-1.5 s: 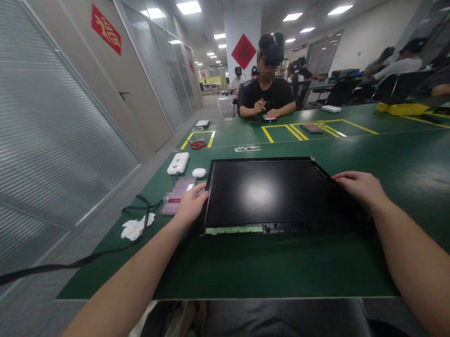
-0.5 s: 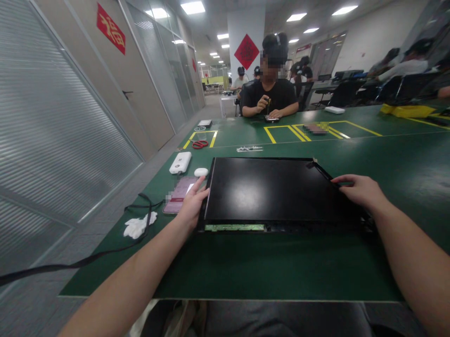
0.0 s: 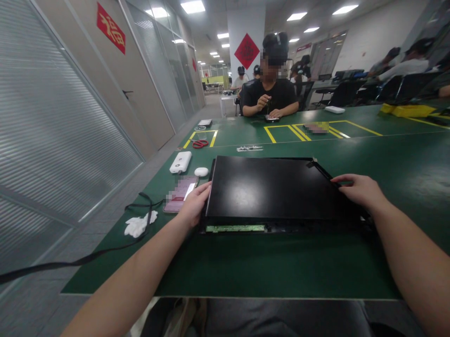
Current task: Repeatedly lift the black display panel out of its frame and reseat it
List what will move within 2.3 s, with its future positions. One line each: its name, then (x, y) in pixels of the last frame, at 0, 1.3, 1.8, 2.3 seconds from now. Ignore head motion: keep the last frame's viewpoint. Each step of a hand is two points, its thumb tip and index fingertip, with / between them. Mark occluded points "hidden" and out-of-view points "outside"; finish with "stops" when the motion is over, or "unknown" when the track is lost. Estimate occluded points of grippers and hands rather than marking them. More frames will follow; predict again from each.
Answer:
black display panel: (278, 186) (277, 184) (279, 176) (287, 170)
left hand: (217, 187)/(216, 182) (222, 196)/(217, 180) (216, 191)/(211, 173) (216, 187)/(214, 174)
right hand: (342, 189)/(333, 184) (334, 180)/(332, 179) (343, 173)/(338, 167) (357, 164)/(340, 163)

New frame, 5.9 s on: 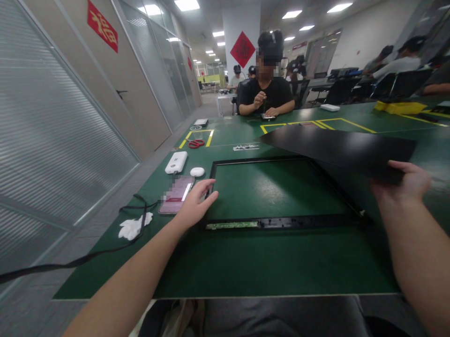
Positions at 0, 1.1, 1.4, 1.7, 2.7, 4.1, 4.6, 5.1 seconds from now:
black display panel: hidden (268, 176) (267, 180) (269, 181) (271, 183) stops
left hand: (217, 193)/(217, 182) (205, 187)/(205, 173) (206, 191)/(201, 178) (208, 192)/(201, 179) (216, 195)/(212, 182) (216, 197)/(214, 183) (216, 198)/(214, 182) (216, 197)/(210, 180)

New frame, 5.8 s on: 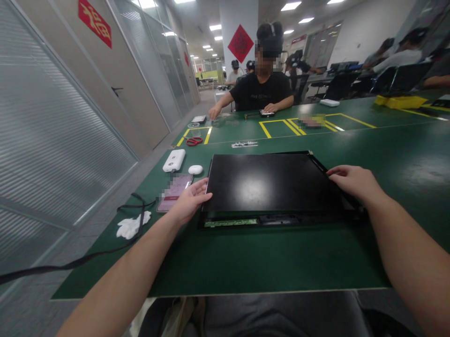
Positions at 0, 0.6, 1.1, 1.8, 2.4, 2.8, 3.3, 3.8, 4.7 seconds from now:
left hand: (213, 196)/(211, 179) (212, 194)/(211, 179) (213, 198)/(212, 186) (215, 199)/(213, 188) (215, 198)/(213, 182) (217, 217)/(220, 188) (217, 217)/(221, 191) (218, 213)/(218, 190) (208, 196)/(208, 190)

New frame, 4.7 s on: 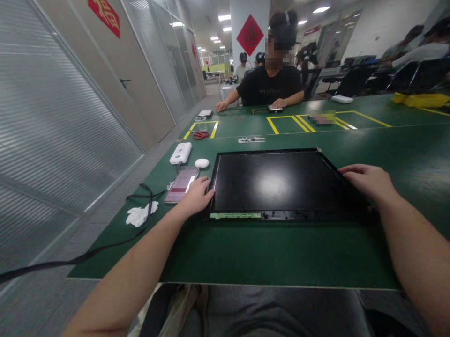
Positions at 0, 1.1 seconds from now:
left hand: (214, 190)/(214, 184) (213, 185)/(219, 175)

